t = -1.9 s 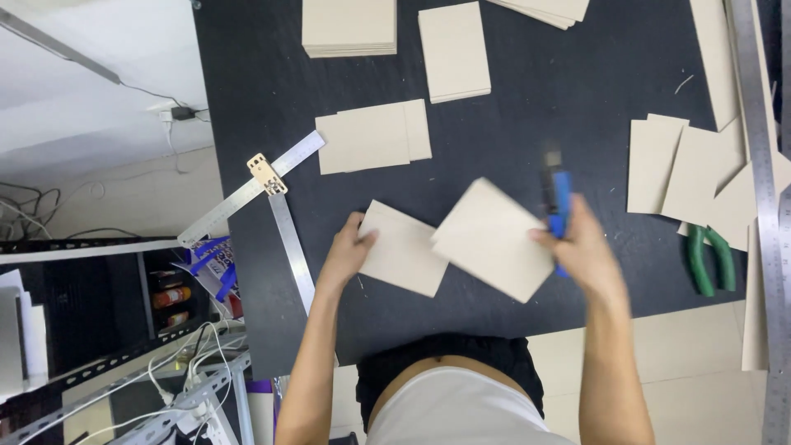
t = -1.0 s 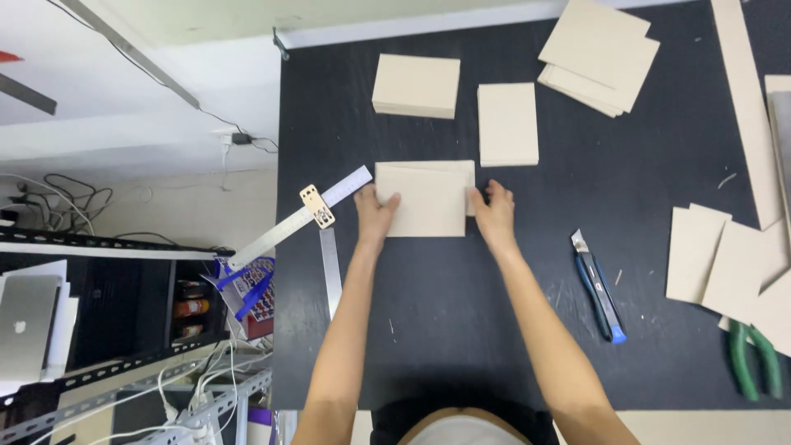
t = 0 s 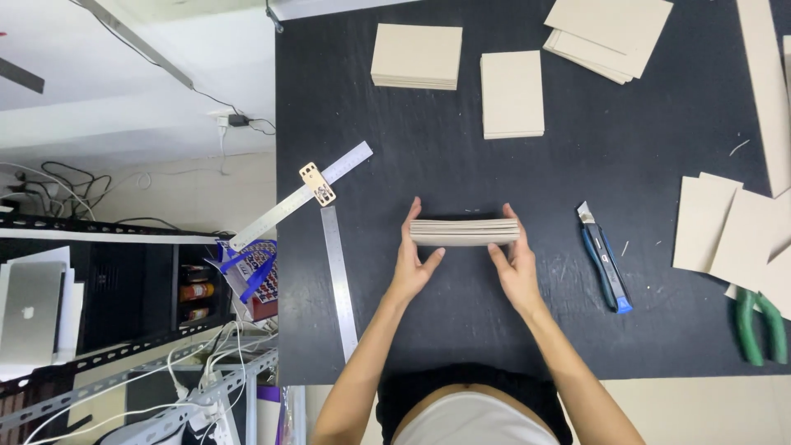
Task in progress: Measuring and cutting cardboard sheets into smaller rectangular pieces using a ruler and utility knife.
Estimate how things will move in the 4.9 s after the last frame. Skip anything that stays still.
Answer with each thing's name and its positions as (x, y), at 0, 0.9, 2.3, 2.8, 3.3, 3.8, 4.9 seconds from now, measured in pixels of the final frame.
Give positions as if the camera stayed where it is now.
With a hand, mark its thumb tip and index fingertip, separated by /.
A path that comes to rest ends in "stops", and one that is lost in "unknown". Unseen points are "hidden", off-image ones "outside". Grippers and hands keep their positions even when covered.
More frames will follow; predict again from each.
stack of cardboard rectangles: (463, 231) (468, 237) (510, 117) (494, 225) (504, 230) (503, 232) (484, 328)
left hand: (446, 249)/(420, 205) (440, 246)/(430, 231) (505, 155)/(488, 141) (472, 244)/(452, 208) (467, 242)/(450, 204) (463, 240)/(454, 208) (499, 331)/(494, 299)
right hand: (490, 246)/(508, 208) (504, 246)/(506, 230) (508, 106)/(528, 101) (507, 247)/(526, 197) (523, 247)/(545, 210) (522, 248)/(542, 227) (505, 345)/(498, 317)

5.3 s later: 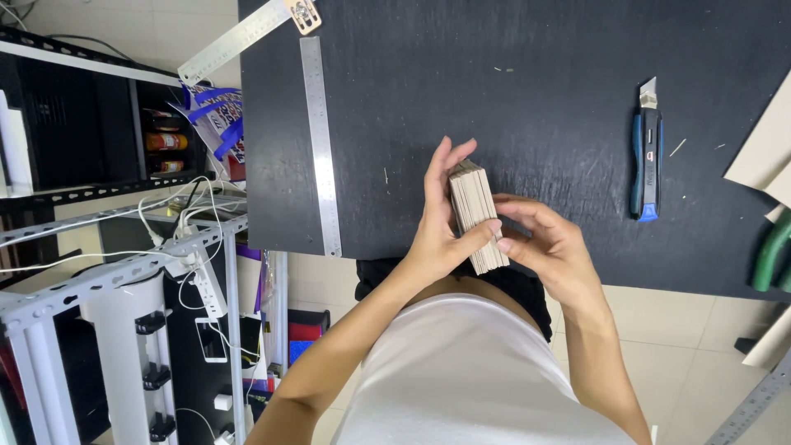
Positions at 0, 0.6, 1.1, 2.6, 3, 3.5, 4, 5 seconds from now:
stack of cardboard rectangles: (477, 219) (474, 220) (485, 203) (521, 188) stops
thick stack of cardboard rectangles: hidden hidden hidden outside outside (525, 21) (518, 7) (480, 101)
left hand: (497, 225)/(442, 138) (488, 221)/(443, 143) (479, 221)/(435, 150) outside outside (491, 41)/outside (485, 26)/outside (458, 134)/(409, 80)
right hand: (499, 245)/(499, 208) (473, 256)/(496, 175) (459, 245)/(519, 142) outside outside (549, 47)/outside (542, 32)/outside (476, 117)/(525, 103)

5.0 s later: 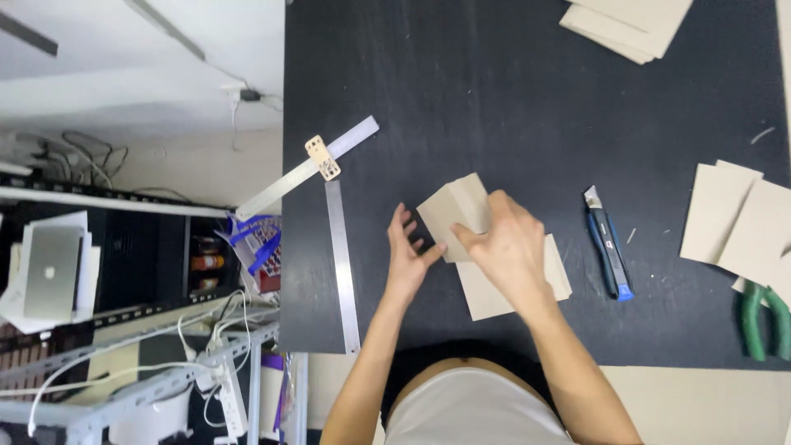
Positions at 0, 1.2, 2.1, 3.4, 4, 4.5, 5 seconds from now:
thick stack of cardboard rectangles: (457, 218) (411, 251) (411, 247) stops
left hand: (445, 241)/(407, 207) (421, 260)/(380, 221) (417, 260)/(379, 220) (414, 259)/(376, 220) stops
right hand: (455, 229)/(488, 217) (443, 274)/(429, 238) (437, 269)/(441, 244) (438, 267)/(439, 238) (440, 267)/(442, 236) (441, 265)/(446, 230) (426, 273)/(428, 240)

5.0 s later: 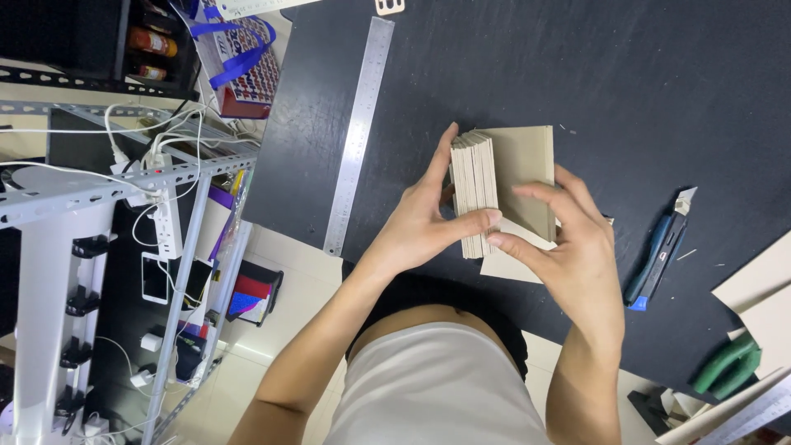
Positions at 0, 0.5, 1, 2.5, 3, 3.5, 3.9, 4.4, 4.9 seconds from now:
right hand: (494, 237)/(516, 193) (496, 235)/(515, 192) (533, 219)/(530, 182) (495, 229)/(512, 208) (492, 236)/(514, 207) (497, 234)/(517, 206) (501, 233)/(519, 205) (495, 233)/(505, 210) (507, 235)/(512, 209)

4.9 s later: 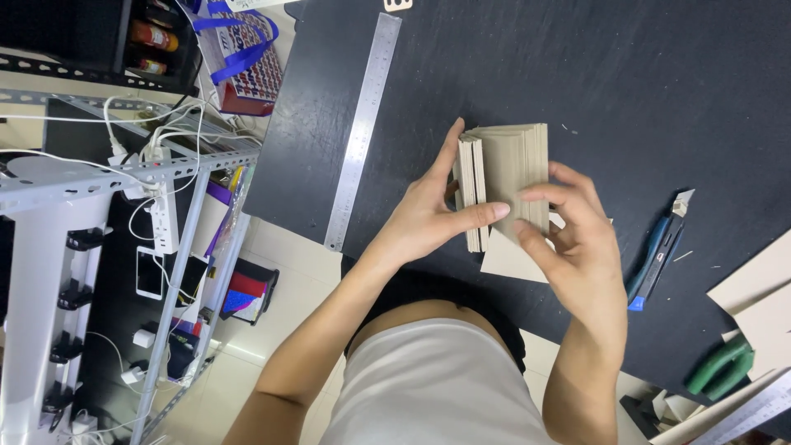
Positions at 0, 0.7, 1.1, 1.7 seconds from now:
right hand: (511, 229)/(518, 204) (497, 231)/(511, 204) (488, 232)/(515, 208) (489, 232)/(512, 205)

